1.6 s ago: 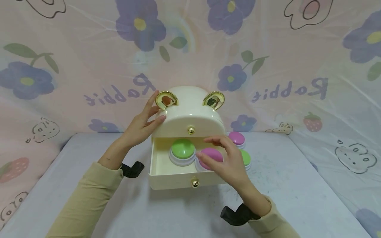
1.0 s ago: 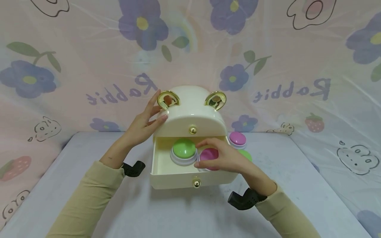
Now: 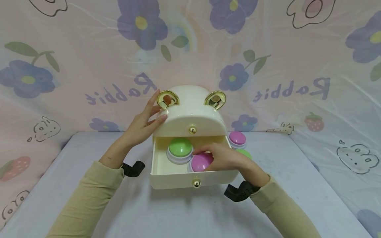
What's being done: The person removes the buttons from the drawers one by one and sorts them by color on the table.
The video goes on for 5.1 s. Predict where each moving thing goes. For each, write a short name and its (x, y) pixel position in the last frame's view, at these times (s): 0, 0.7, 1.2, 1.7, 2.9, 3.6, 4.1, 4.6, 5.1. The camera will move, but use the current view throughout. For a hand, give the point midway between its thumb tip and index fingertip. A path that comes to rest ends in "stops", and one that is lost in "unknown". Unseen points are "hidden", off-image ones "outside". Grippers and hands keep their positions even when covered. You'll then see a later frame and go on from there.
pink button: (202, 163) (200, 159) (203, 156) (213, 149) (244, 139) (254, 136) (257, 136) (260, 137) (260, 139)
right hand: (197, 166) (195, 160) (197, 155) (207, 145) (243, 134) (253, 131) (258, 130) (261, 132) (262, 135)

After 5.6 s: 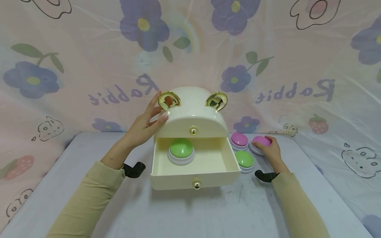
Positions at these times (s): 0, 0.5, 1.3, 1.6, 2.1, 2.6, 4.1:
right hand: (264, 139) (263, 139) (264, 137) (263, 133) (252, 125) (235, 127) (176, 153)

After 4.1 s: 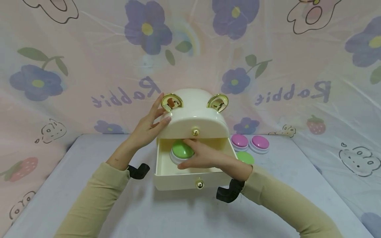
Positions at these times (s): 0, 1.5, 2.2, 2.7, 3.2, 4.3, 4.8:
green button: (182, 152) (192, 160) (221, 149) (244, 145) (261, 145) (271, 153) (271, 159)
right hand: (179, 153) (195, 161) (224, 149) (248, 145) (264, 144) (276, 151) (275, 158)

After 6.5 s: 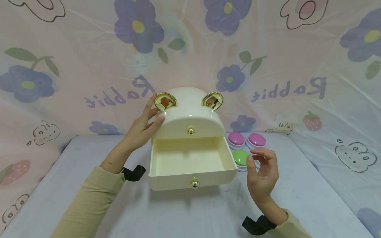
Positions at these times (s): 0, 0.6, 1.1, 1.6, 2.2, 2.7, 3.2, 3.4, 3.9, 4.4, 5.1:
cream rectangular drawer with gold knob: (193, 167) (193, 167) (193, 167) (193, 167) (192, 165) (192, 158) (190, 152) (190, 151) (189, 146) stops
right hand: (255, 154) (225, 179) (210, 187) (197, 187) (195, 184) (193, 171) (191, 161) (190, 157) (188, 149) (190, 151) (189, 163)

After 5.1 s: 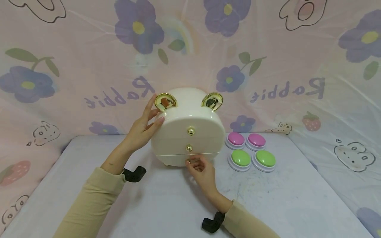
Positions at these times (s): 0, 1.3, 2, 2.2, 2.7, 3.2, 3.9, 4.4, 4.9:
cream curved drawer with gold knob: (188, 161) (188, 163) (190, 173) stops
right hand: (189, 163) (188, 170) (190, 186) (190, 189) (195, 185) (204, 164) (202, 169) (201, 170) (199, 170)

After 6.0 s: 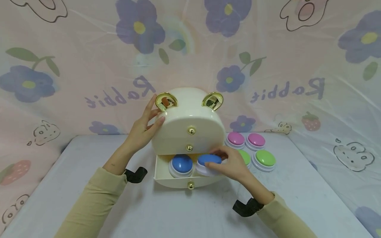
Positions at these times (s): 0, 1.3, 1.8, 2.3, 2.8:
blue button: (209, 164) (250, 172) (249, 179) (247, 183) (246, 183)
right hand: (210, 160) (254, 172) (253, 177) (250, 182) (247, 181)

